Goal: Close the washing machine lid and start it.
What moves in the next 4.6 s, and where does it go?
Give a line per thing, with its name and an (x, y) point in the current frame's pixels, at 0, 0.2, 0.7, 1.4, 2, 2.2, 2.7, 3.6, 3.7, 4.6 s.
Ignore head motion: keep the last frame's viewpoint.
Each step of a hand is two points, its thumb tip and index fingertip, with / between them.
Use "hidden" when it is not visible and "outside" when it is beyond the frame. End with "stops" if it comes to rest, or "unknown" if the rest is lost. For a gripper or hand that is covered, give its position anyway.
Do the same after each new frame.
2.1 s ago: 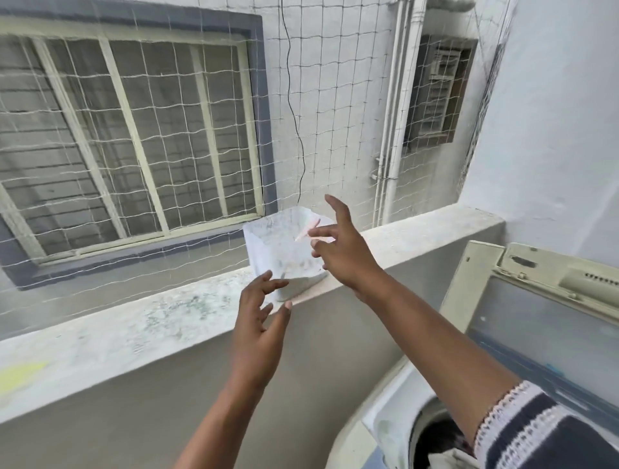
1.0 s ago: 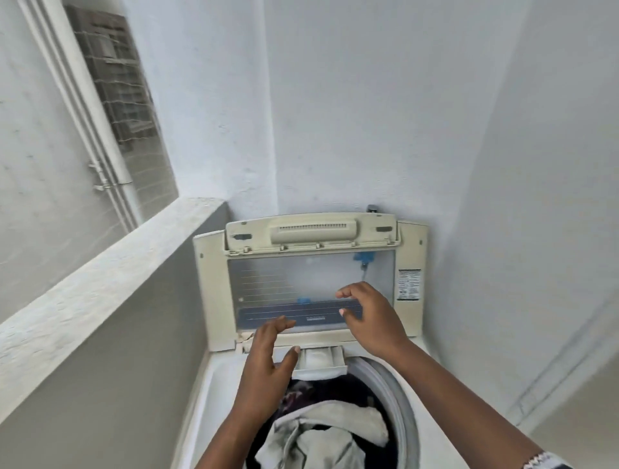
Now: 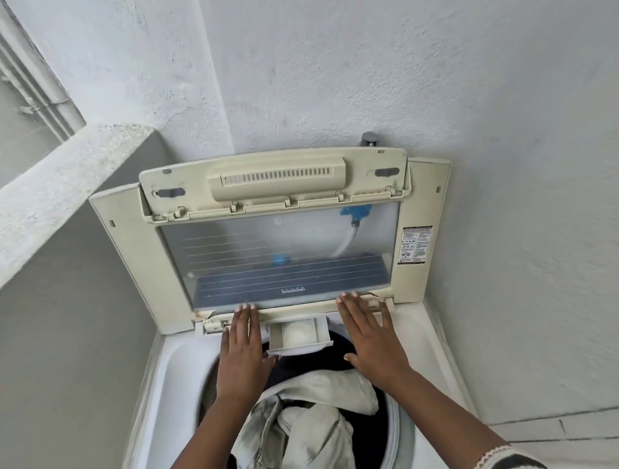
washing machine lid with glass window: (280, 242) (280, 242) (280, 242) (280, 242) (280, 242) (280, 242) (280, 242) (280, 242) (291, 241) (291, 282)
white detergent drawer: (299, 336) (299, 336) (299, 335) (301, 323) (298, 323) stops
left hand: (279, 369)/(252, 310) (282, 363)/(251, 310) (277, 354)/(251, 307) (274, 328)/(249, 306) (266, 328)/(250, 308) (263, 335)/(251, 309) (258, 342)/(252, 306) (263, 178)/(238, 139) (263, 175)/(236, 151) (292, 277)/(223, 255)
right hand: (346, 366)/(344, 303) (342, 361)/(344, 301) (330, 340)/(342, 297) (330, 315)/(339, 299) (327, 317)/(340, 300) (328, 318)/(340, 300) (330, 327)/(339, 296) (284, 180)/(299, 143) (289, 173)/(303, 154) (301, 223)/(327, 242)

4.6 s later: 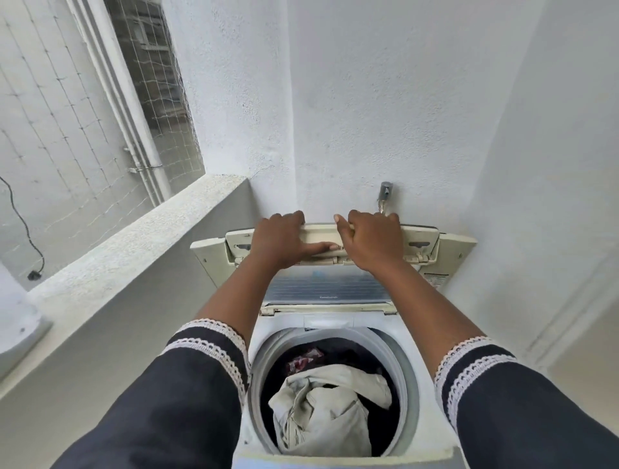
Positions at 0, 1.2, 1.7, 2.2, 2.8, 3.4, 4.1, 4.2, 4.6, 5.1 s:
washing machine lid with glass window: (329, 271) (334, 363) (331, 365) stops
left hand: (334, 244)/(297, 233) outside/(301, 435) outside/(308, 431) outside/(306, 430) outside/(307, 440) outside/(306, 440) outside/(307, 437) outside/(306, 437) outside/(311, 436) (313, 430)/(350, 455)
right hand: (341, 216)/(355, 233) (343, 444)/(364, 449) outside/(363, 425) outside/(377, 450) outside outside outside outside outside/(404, 465) (364, 444)/(347, 432)

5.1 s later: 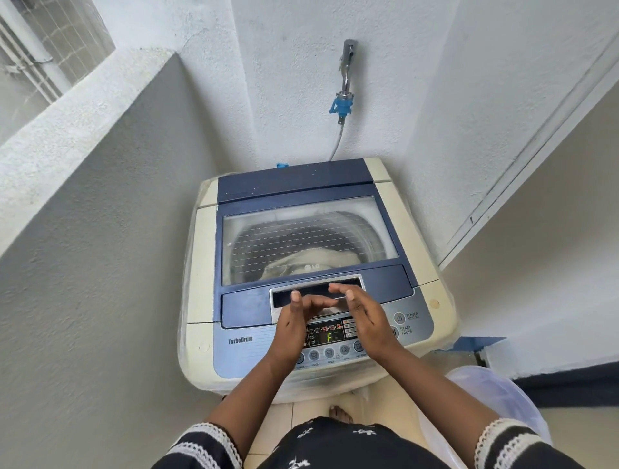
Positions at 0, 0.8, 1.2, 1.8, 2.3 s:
left hand: (303, 287)/(335, 303) (300, 300)/(332, 307) (302, 295)/(334, 305) (304, 298)/(334, 307) (314, 298)/(334, 306)
right hand: (346, 292)/(330, 289) (350, 297)/(328, 300) stops

